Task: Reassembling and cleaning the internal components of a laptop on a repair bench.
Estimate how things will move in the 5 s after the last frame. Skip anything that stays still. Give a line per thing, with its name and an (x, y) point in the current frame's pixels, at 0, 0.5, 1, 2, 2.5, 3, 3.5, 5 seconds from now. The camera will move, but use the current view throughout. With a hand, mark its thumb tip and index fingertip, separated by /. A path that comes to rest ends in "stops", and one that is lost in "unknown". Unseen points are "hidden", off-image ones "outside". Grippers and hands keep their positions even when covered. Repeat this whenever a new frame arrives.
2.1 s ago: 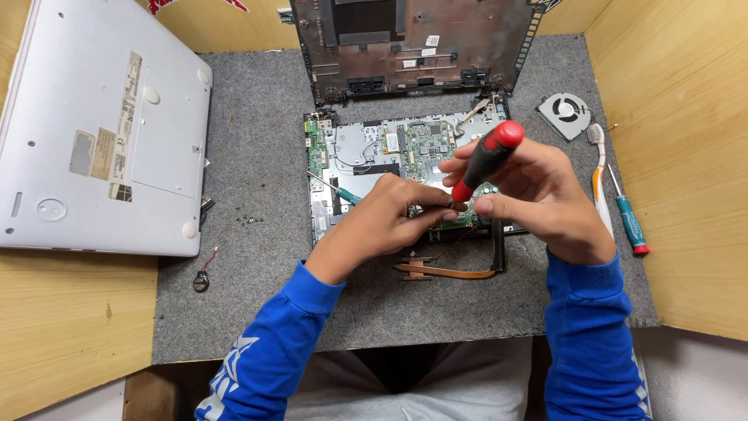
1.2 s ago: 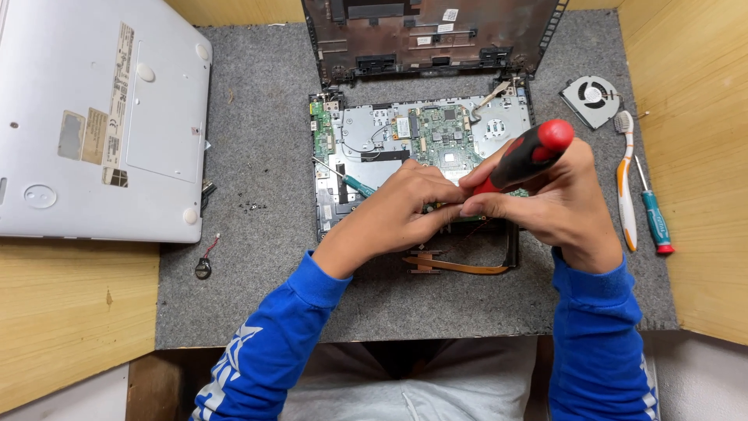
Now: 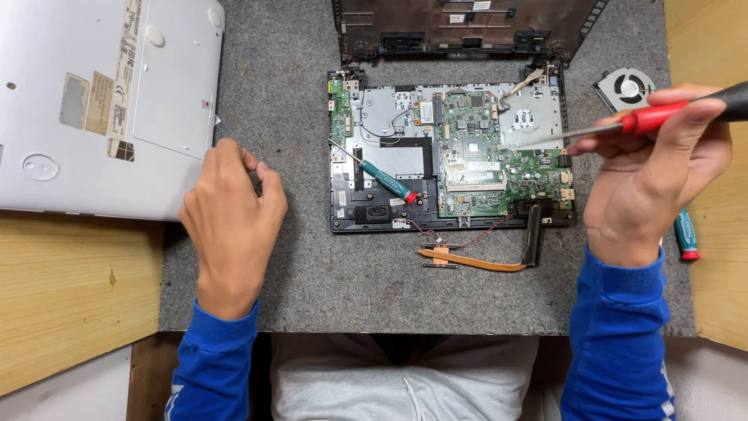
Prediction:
large red and black screwdriver: (654, 119) (654, 121) (647, 135) (624, 151) (571, 193) (610, 134) (634, 138) (625, 151)
tiny screw: hidden hidden (471, 106) (462, 117) (457, 107) (454, 115) (474, 125) (466, 120)
left hand: (259, 169)/(246, 171) (450, 115)/(436, 106) (452, 113)/(451, 90) (454, 121)/(459, 108) (448, 110)/(449, 99) (453, 119)/(451, 106) (468, 131)/(469, 130) (460, 125)/(460, 113)
right hand: (713, 109)/(661, 103) (677, 113)/(651, 102) (664, 125)/(652, 115) (632, 146)/(629, 133) (544, 179)/(539, 172) (621, 134)/(619, 115) (641, 135)/(646, 117) (622, 150)/(626, 131)

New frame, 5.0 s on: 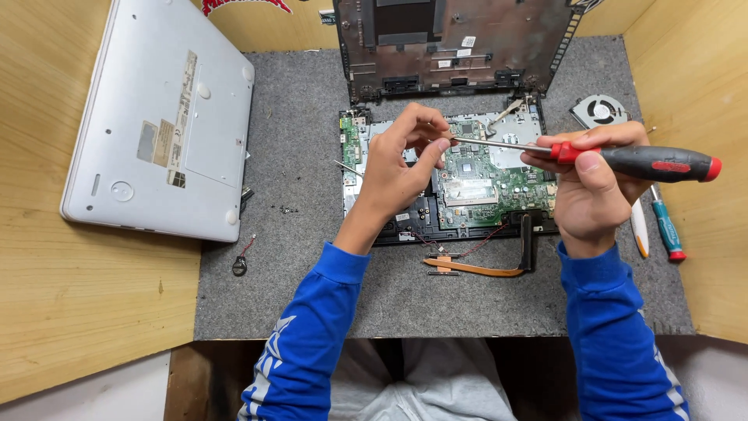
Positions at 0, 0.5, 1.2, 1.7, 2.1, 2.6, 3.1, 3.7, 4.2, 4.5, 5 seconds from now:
large red and black screwdriver: (584, 156) (581, 159) (657, 174) (604, 176) (603, 182) (622, 187) (640, 193) (661, 189) (660, 192) (640, 206) (658, 177)
tiny screw: (451, 138) (451, 145) (520, 220) (516, 222) (517, 218) (516, 213) (508, 210) (508, 205) (505, 200) (490, 190) (519, 209)
left hand: (447, 142)/(446, 132) (438, 145)/(446, 144) (486, 212)/(494, 192) (485, 217)/(491, 209) (485, 215)/(490, 209) (494, 224)/(495, 209) (502, 218)/(501, 215) (507, 212)/(504, 212) (504, 205)/(502, 204) (494, 198)/(488, 189) (484, 194)/(492, 165)
right hand: (581, 155)/(584, 140) (570, 152)/(577, 142) (656, 160)/(633, 167) (587, 169)/(580, 177) (581, 176)/(579, 180) (606, 181)/(595, 180) (625, 191)/(611, 180) (664, 179)/(640, 178) (667, 191)/(646, 179) (632, 210)/(627, 190) (655, 164)/(630, 160)

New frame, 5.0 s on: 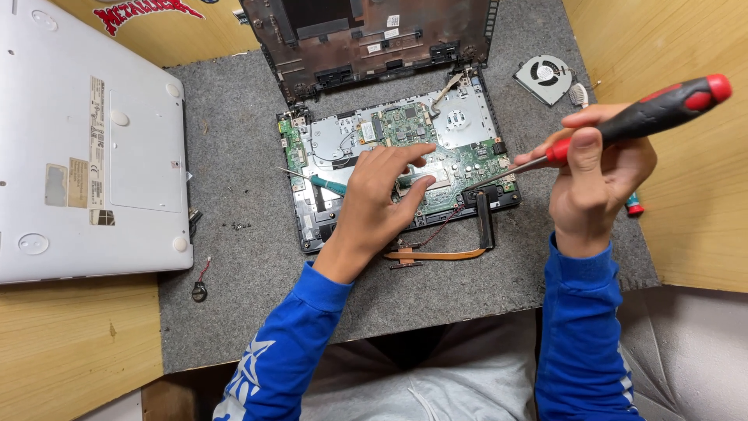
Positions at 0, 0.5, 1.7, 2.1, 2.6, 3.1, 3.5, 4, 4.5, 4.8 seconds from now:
large red and black screwdriver: (594, 138) (551, 141) (519, 146) (549, 139) (538, 144) (555, 140) (567, 133) (579, 133) (565, 143) (559, 145)
tiny screw: (464, 191) (458, 202) hidden (457, 203) (456, 202) (451, 198) (454, 195) (452, 193) (445, 192) (443, 194)
left hand: (432, 179)/(433, 149) (442, 194)/(445, 185) (467, 202)/(477, 196) (450, 194)/(460, 189) (449, 202)/(454, 192) (451, 201)/(449, 200) (455, 202)/(459, 194) (450, 197)/(458, 189) (450, 199)/(434, 195) (448, 197)/(431, 195)
right hand: (586, 127)/(567, 124) (530, 133)/(526, 133) (504, 166)/(506, 118) (533, 151)/(560, 105) (521, 153)/(550, 111) (540, 144)/(577, 100) (549, 140)/(589, 97) (566, 134)/(609, 96) (550, 145)/(592, 108) (546, 147)/(588, 110)

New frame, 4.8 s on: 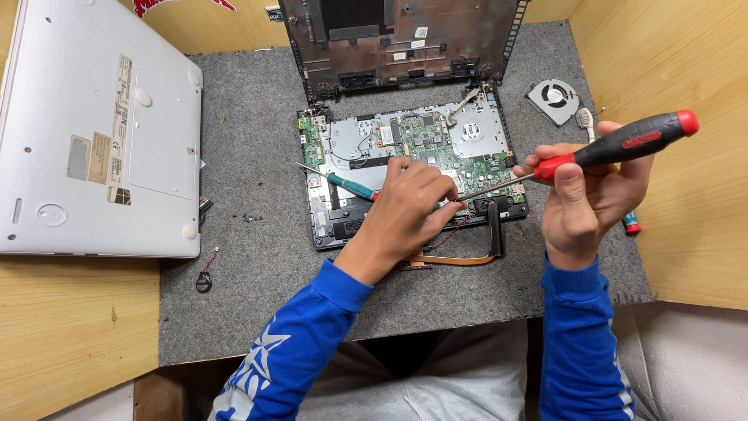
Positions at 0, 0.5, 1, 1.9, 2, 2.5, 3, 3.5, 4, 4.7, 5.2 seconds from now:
large red and black screwdriver: (577, 160) (571, 161) (580, 163) (562, 165) (558, 167) (549, 161) (536, 160) (533, 164) (543, 163) (529, 166) (537, 168)
tiny screw: (460, 200) (460, 200) (460, 204) (472, 210) (470, 212) hidden hidden hidden hidden hidden hidden
left hand: (463, 204)/(447, 201) (465, 205)/(447, 204) (463, 209)/(449, 209) (458, 221)/(461, 202) (458, 220)/(460, 203) (487, 220)/(484, 200) (477, 208)/(482, 200) (490, 213)/(485, 201) (490, 209)/(492, 203) (483, 205)/(489, 203) (489, 209)/(494, 204)
right hand: (566, 161)/(606, 130) (557, 164)/(598, 133) (572, 165)/(610, 133) (548, 169)/(585, 136) (543, 170)/(582, 138) (503, 174)/(534, 149) (503, 186)/(509, 159) (485, 197)/(504, 170) (484, 190)/(516, 171) (507, 197)/(508, 164) (492, 199)/(507, 176)

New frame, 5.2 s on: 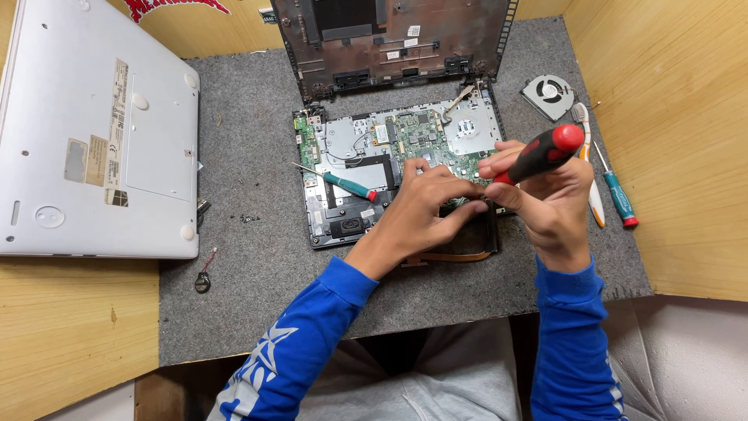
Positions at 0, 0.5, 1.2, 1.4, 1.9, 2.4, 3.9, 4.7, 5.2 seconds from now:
large red and black screwdriver: (528, 163) (522, 169) (534, 148) (560, 115) (550, 95) (555, 92) (549, 128) (540, 141) (543, 127)
left hand: (483, 205)/(488, 199) (478, 204)/(482, 203) (211, 210)/(217, 193) (225, 213)/(235, 202) (224, 226)/(222, 221) (233, 211)/(226, 214) (410, 141)/(415, 138) (409, 145)/(418, 145) (410, 149)/(423, 146)
right hand: (485, 194)/(500, 171) (490, 197)/(498, 172) (502, 155)/(535, 138) (552, 105)/(576, 98) (554, 80)/(570, 79) (557, 78)/(569, 77) (534, 124)/(561, 113) (519, 137)/(549, 124) (524, 125)/(553, 114)

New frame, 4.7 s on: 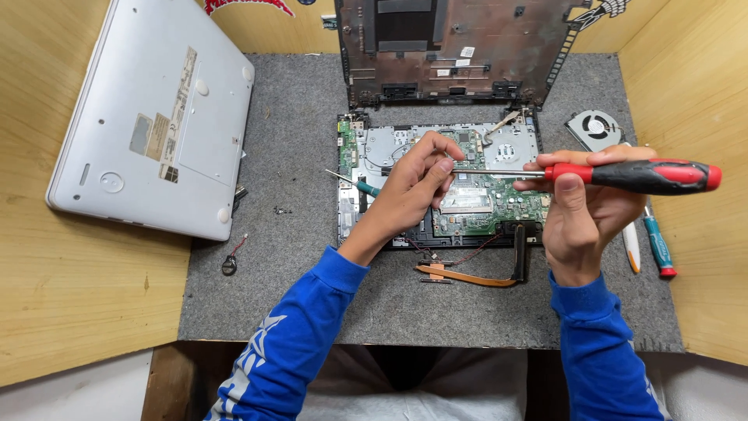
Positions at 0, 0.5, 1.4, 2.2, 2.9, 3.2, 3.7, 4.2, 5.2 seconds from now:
large red and black screwdriver: (587, 175) (590, 162) (666, 176) (681, 193) (669, 204) (665, 206) (700, 213) (674, 204) (677, 205)
tiny screw: (453, 171) (456, 174) (526, 200) (551, 223) (524, 218) (519, 217) (562, 230) (547, 226) (548, 224)
left hand: (451, 161)/(459, 163) (451, 165)/(465, 164) (457, 184)/(461, 182) (508, 233)/(512, 223) (519, 228)/(518, 218) (516, 222)/(516, 220) stops
right hand: (566, 169)/(598, 160) (571, 158)/(602, 150) (655, 166)/(678, 160) (666, 185)/(691, 170) (661, 196)/(688, 179) (656, 198)/(684, 184) (679, 203)/(720, 181) (652, 196)/(688, 171) (654, 198)/(693, 174)

